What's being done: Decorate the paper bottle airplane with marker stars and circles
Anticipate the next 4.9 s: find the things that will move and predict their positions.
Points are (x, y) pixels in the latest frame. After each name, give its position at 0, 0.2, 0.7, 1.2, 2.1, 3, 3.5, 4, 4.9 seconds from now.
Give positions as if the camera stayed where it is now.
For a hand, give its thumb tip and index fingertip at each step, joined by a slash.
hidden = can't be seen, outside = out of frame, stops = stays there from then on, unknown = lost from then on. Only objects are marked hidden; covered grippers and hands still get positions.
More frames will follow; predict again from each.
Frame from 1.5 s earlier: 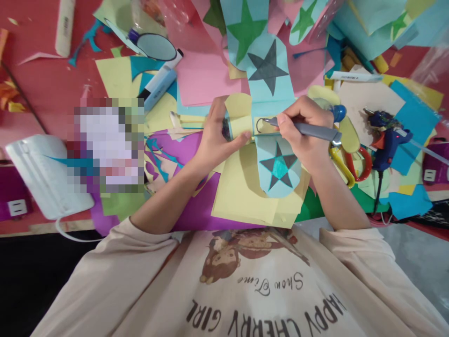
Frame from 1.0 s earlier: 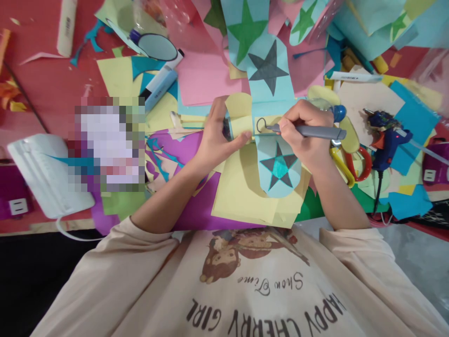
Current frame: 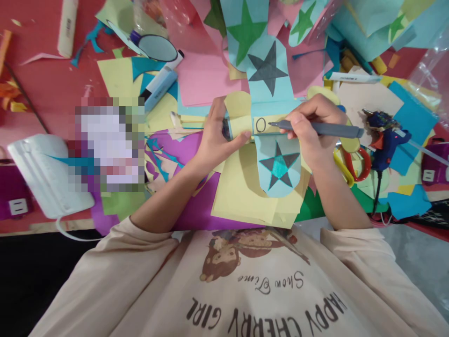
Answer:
grey marker pen: (317, 128) (320, 126) (312, 127) (310, 129) (316, 124) (320, 125) (316, 128) (337, 118) (319, 125)
right hand: (289, 113)/(292, 130) (296, 108)/(296, 123) (284, 111)/(294, 129) (281, 115)/(288, 136) (291, 110)/(295, 130) (291, 111)/(302, 134) (282, 117)/(299, 137) (311, 95)/(309, 113) (287, 109)/(298, 131)

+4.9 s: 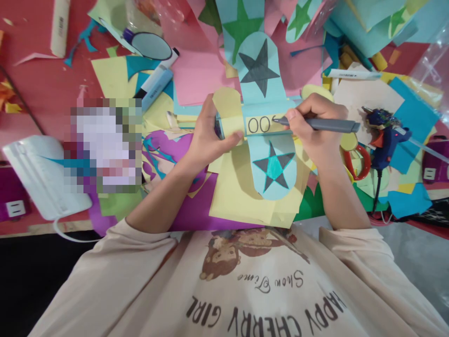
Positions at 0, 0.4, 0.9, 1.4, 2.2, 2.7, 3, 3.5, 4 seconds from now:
grey marker pen: (317, 124) (317, 125) (320, 123) (321, 120) (328, 120) (327, 123) (323, 124) (339, 119) (324, 123)
paper bottle airplane with black stars: (264, 123) (264, 123) (263, 123) (264, 122) (264, 123) (264, 122) (264, 122) (256, 121) (254, 126)
left hand: (243, 134)/(236, 101) (243, 133)/(236, 101) (243, 134)/(237, 103) (243, 134)/(238, 102) (242, 130)/(237, 100) (242, 131)/(237, 100) (243, 130)/(236, 99) (233, 138)/(232, 102) (233, 142)/(234, 110)
right hand: (284, 108)/(296, 130) (285, 112)/(295, 134) (279, 113)/(299, 133) (294, 101)/(302, 127) (299, 103)/(309, 126) (294, 110)/(309, 132) (284, 110)/(302, 133) (311, 96)/(306, 112) (297, 102)/(306, 127)

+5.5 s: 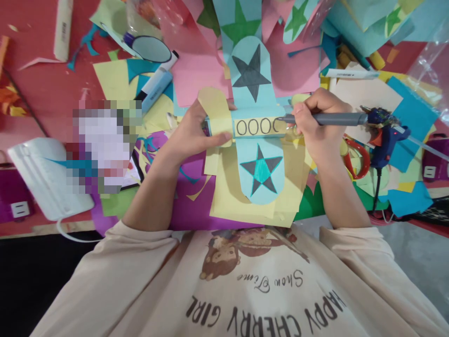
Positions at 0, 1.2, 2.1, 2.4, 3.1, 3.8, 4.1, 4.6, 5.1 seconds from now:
grey marker pen: (325, 119) (326, 124) (319, 126) (313, 127) (320, 125) stops
left hand: (233, 138)/(233, 109) (233, 135)/(233, 111) (229, 144)/(226, 114) stops
right hand: (297, 101)/(304, 125) (287, 109)/(306, 133) (288, 110)/(302, 132) (283, 109)/(296, 134) (281, 114)/(298, 134) (278, 114)/(300, 134) (284, 112)/(300, 134) (285, 111)/(295, 134) (286, 109)/(297, 131)

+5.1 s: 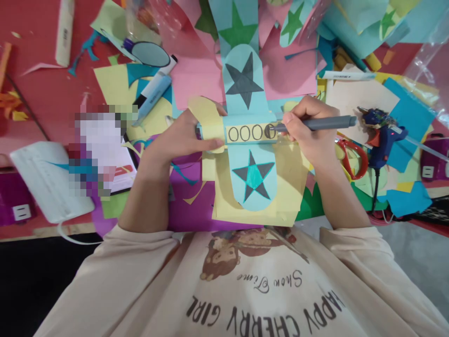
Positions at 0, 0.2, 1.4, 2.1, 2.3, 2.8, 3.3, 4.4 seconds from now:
right hand: (283, 112)/(294, 133) (280, 115)/(292, 136) (275, 117)/(296, 135) (274, 117)/(296, 136) (282, 111)/(296, 134) (294, 107)/(303, 130) (283, 107)/(296, 132) (285, 109)/(298, 134)

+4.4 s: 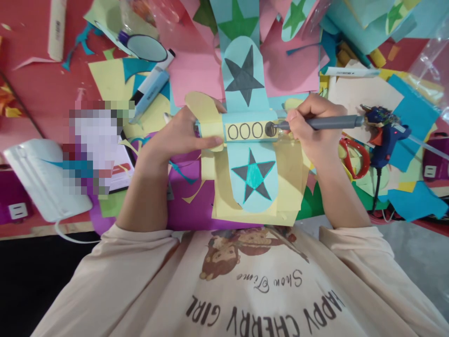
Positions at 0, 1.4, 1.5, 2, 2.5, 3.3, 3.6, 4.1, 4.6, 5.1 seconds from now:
grey marker pen: (318, 123) (321, 124) (318, 126) (323, 121) (322, 123) (307, 130) (302, 133) (301, 135) (312, 130) (306, 129)
left hand: (225, 146)/(223, 114) (226, 143)/(223, 113) (226, 144)/(223, 114) (226, 144)/(222, 114) (226, 145)/(223, 113) (234, 149)/(231, 119) stops
right hand: (286, 106)/(299, 132) (282, 111)/(300, 135) (277, 116)/(297, 135) (292, 105)/(305, 130) (286, 106)/(301, 131) (280, 115)/(293, 137) (274, 121)/(287, 139) (269, 123)/(286, 143) (279, 118)/(296, 138) (278, 115)/(292, 136)

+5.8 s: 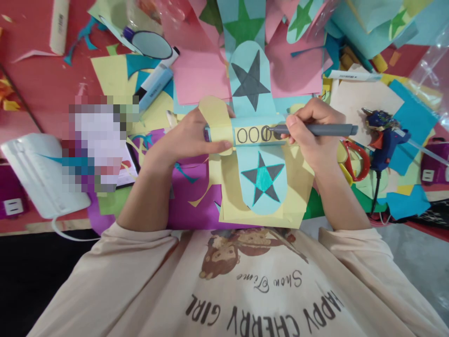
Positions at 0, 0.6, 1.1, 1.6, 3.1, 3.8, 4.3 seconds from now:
right hand: (288, 114)/(296, 136) (281, 124)/(294, 141) (280, 119)/(293, 138) (281, 124)/(295, 140) (280, 124)/(296, 141) (283, 117)/(297, 139) (287, 113)/(297, 136)

